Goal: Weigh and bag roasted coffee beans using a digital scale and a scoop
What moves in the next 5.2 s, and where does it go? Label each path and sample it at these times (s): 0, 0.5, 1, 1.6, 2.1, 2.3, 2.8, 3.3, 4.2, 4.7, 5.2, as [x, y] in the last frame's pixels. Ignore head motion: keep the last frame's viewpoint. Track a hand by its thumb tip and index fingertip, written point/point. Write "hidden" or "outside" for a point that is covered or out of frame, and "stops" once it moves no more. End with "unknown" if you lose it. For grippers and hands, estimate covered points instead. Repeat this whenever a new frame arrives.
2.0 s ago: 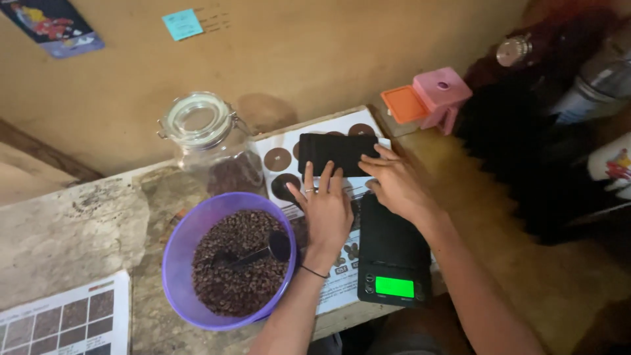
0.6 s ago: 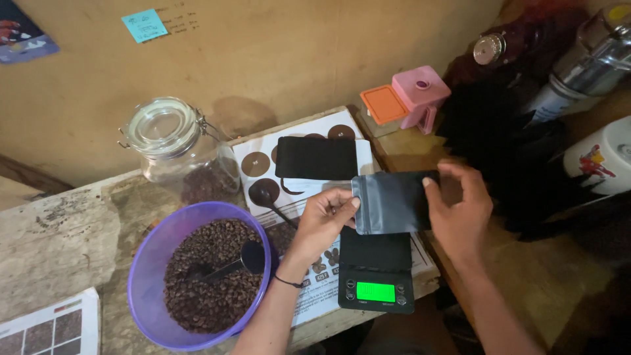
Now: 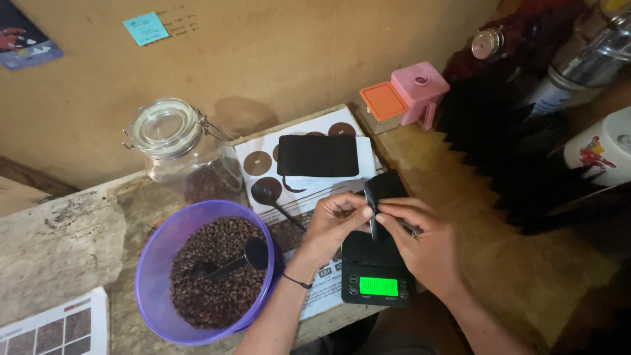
black foil-lined coffee pouch: [378, 202] [377, 203] [376, 200] [377, 200] [377, 193] [375, 192] [374, 188] [376, 192] [377, 191] [381, 193] [381, 189]
left hand: [371, 212]/[371, 210] [368, 210]/[371, 207] [363, 207]/[368, 208] [365, 208]/[369, 212] [376, 211]/[376, 211] [372, 210]/[370, 209] [379, 214]/[378, 217] [369, 215]/[381, 199] [387, 222]/[379, 231] [340, 188]/[335, 174] [339, 190]/[336, 176]
right hand: [381, 217]/[379, 207] [379, 219]/[379, 212] [378, 218]/[376, 212] [377, 220]/[375, 214] [382, 210]/[379, 208] [375, 215]/[376, 207] [392, 216]/[389, 209] [388, 215]/[385, 214] [404, 213]/[401, 223] [411, 216]/[427, 228] [397, 209]/[412, 218]

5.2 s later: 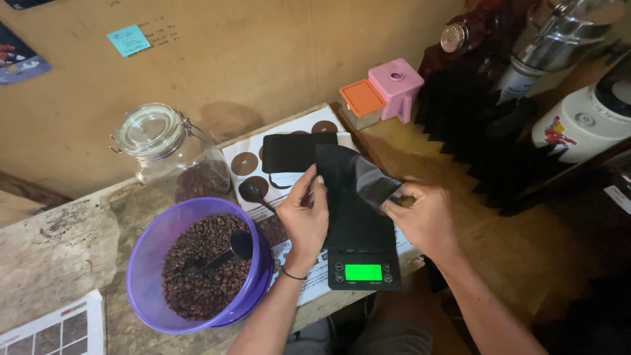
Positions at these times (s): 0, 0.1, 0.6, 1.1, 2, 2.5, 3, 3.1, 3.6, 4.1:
black foil-lined coffee pouch: [357, 177] [358, 176] [355, 179] [356, 190] [344, 216] [348, 227] [352, 260] [334, 273] outside outside
left hand: [318, 181]/[314, 168] [317, 182]/[315, 169] [318, 180]/[312, 169] [313, 175]/[316, 177] [361, 215]/[345, 195] [370, 232]/[348, 199] [366, 281]/[333, 226] [362, 301]/[325, 245] outside/[210, 345] outside/[127, 342]
right hand: [373, 195]/[387, 203] [381, 197]/[386, 202] [374, 204]/[383, 204] [378, 203]/[383, 204] [353, 237]/[356, 223] [347, 242]/[346, 206] [341, 297]/[333, 234] [353, 271]/[333, 235] [201, 283]/[197, 266] [218, 252]/[201, 258]

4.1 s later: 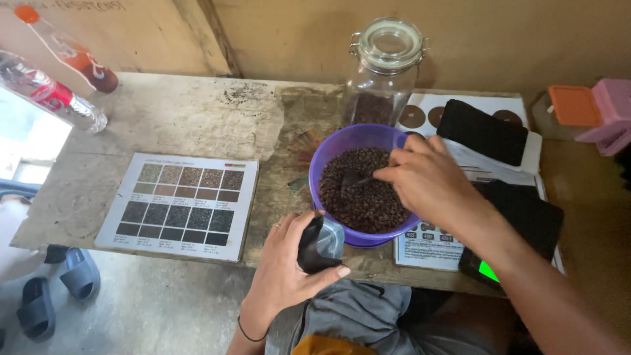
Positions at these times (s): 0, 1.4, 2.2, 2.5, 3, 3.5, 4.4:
black foil-lined coffee pouch: [319, 246] [321, 202] [329, 197] [324, 203] [321, 202] [333, 193] [330, 205]
black plastic coffee scoop: [371, 179] [394, 174] [383, 178] [394, 161] [378, 188] [399, 166] [400, 162]
left hand: [347, 270]/[322, 215] [351, 217]/[313, 185] [359, 214]/[318, 175] [353, 220]/[311, 181] [349, 220]/[310, 181] [360, 208]/[319, 169] [359, 223]/[319, 177]
right hand: [396, 183]/[377, 180] [422, 179]/[407, 164] [418, 192]/[406, 169] [412, 169]/[396, 156] [392, 193]/[379, 184] [429, 174]/[412, 159] [429, 172]/[414, 170]

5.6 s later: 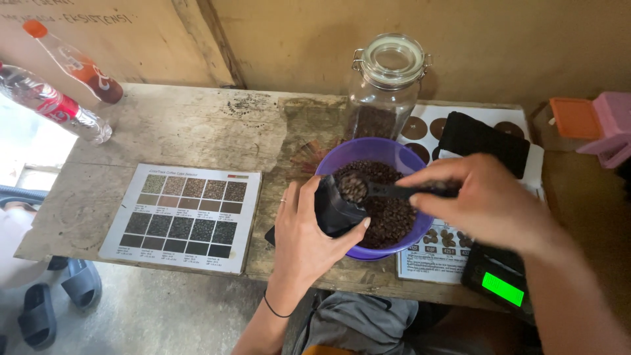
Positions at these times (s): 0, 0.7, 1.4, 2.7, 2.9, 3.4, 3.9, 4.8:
black foil-lined coffee pouch: [335, 209] [323, 221] [329, 220] [327, 221] [324, 223] [329, 216] [337, 208] [336, 221]
black plastic coffee scoop: [389, 190] [389, 172] [381, 200] [386, 174] [380, 192] [387, 199] [368, 198] [375, 202]
left hand: [364, 221]/[322, 179] [353, 235]/[309, 193] [359, 237]/[317, 191] [360, 236]/[315, 193] [355, 237]/[312, 193] [359, 232]/[314, 191] [365, 222]/[322, 185] [366, 232]/[320, 197]
right hand: [414, 200]/[396, 186] [414, 186]/[400, 171] [405, 199]/[390, 199] [413, 191]/[399, 178] [399, 205]/[390, 199] [419, 199]/[400, 196] [402, 216]/[381, 201] [387, 209]/[384, 212]

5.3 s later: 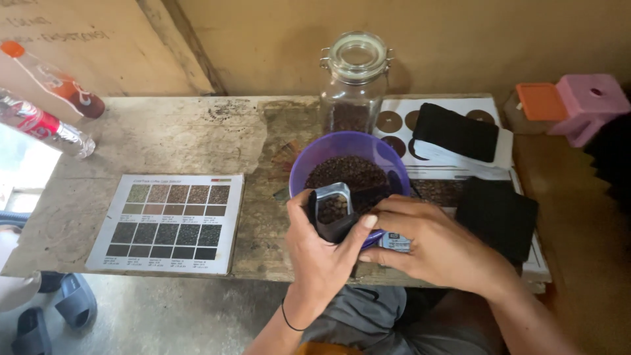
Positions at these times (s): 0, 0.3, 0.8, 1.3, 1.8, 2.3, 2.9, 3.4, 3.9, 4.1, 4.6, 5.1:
black foil-lined coffee pouch: [335, 214] [394, 217] [498, 209] [520, 209] [519, 207] [513, 209] [512, 205] [524, 204] [519, 201] [557, 201] outside outside
left hand: [370, 218]/[317, 196] [430, 248]/[378, 193] [473, 212]/[481, 213] [494, 205]/[503, 202] [490, 205]/[498, 203] [486, 207]/[489, 208] [493, 199]/[499, 202] [513, 199]/[517, 203] [504, 190]/[510, 193] [546, 186]/[547, 190] [626, 225]/[624, 220] outside
right hand: [362, 259]/[370, 240] [431, 234]/[434, 240] [531, 223]/[528, 224] [557, 233]/[554, 229] [552, 230]/[552, 227] [546, 229]/[549, 229] [536, 227]/[539, 224] [549, 222]/[555, 216] [545, 216]/[550, 214] [589, 218]/[596, 219] outside outside

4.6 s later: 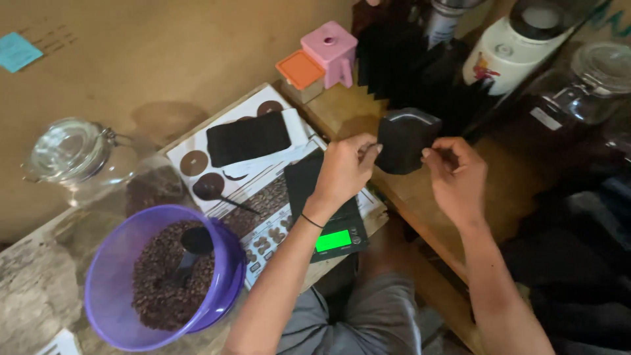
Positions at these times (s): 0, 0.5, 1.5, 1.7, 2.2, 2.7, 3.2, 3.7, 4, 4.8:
black foil-lined coffee pouch: [405, 141] [411, 154] [358, 162] [330, 170] [322, 171] [320, 175] [320, 175] [314, 181] [285, 199] [177, 255]
left hand: [379, 148]/[378, 144] [387, 147]/[393, 144] [323, 163]/[327, 160] [294, 174]/[295, 171] [286, 176]/[288, 176] [276, 191]/[276, 176] [274, 195]/[272, 187] [295, 209]/[266, 175] [296, 229]/[264, 198] [226, 278]/[200, 243]
right hand: [428, 152]/[432, 148] [439, 157]/[440, 153] [390, 160]/[390, 158] [357, 168]/[359, 162] [346, 165]/[348, 161] [358, 166]/[356, 162] [359, 172]/[357, 169] [350, 175]/[353, 149] [304, 195]/[303, 161] [200, 249]/[164, 232]

